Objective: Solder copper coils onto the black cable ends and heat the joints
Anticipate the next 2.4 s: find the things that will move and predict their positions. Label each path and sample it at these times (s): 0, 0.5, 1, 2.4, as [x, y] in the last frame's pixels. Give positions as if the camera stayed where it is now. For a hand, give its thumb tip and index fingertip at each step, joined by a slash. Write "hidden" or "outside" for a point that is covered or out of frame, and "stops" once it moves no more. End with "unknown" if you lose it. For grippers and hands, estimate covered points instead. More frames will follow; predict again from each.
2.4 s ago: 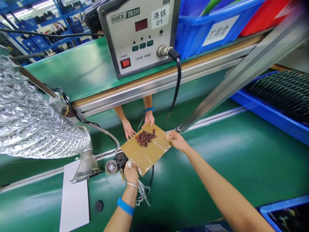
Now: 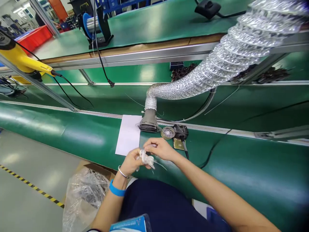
crumpled clear plastic strip: [147, 159] [145, 147] [147, 153] [111, 97]
left hand: [149, 161]/[145, 158] [145, 143]/[143, 146] [151, 152]/[148, 153] [133, 133]/[130, 133]
right hand: [144, 150]/[144, 151] [151, 152]/[144, 149] [151, 148]/[149, 149] [152, 150]/[153, 148]

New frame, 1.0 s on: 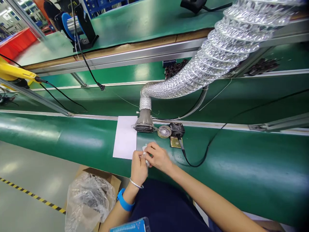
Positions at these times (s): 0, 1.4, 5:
crumpled clear plastic strip: [145, 153] [105, 99] [105, 99]
white paper sheet: [126, 137] [126, 134] [155, 120]
round black cap: hidden [149, 148] [91, 212]
left hand: [147, 155]/[145, 156] [129, 135]/[126, 136] [79, 213]/[90, 200]
right hand: [147, 151]/[145, 152] [149, 151]/[150, 149] [98, 193]/[101, 188]

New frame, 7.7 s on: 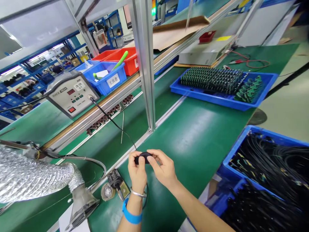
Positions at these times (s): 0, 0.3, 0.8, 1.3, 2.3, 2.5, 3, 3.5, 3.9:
round black cap: [146, 157] [148, 158] [142, 164] [143, 168] [144, 170] [144, 167] [144, 178] [147, 173] [150, 173]
round black base piece: [138, 160] hidden hidden hidden hidden hidden [140, 172] [138, 171] [133, 175]
right hand: [150, 158]/[148, 152] [151, 153]/[148, 152] [146, 159]/[143, 158] [146, 165]/[142, 164] [146, 169]/[145, 168] [146, 164]/[146, 164] [145, 175]/[145, 175] [148, 170]/[147, 171] [149, 173]/[147, 172]

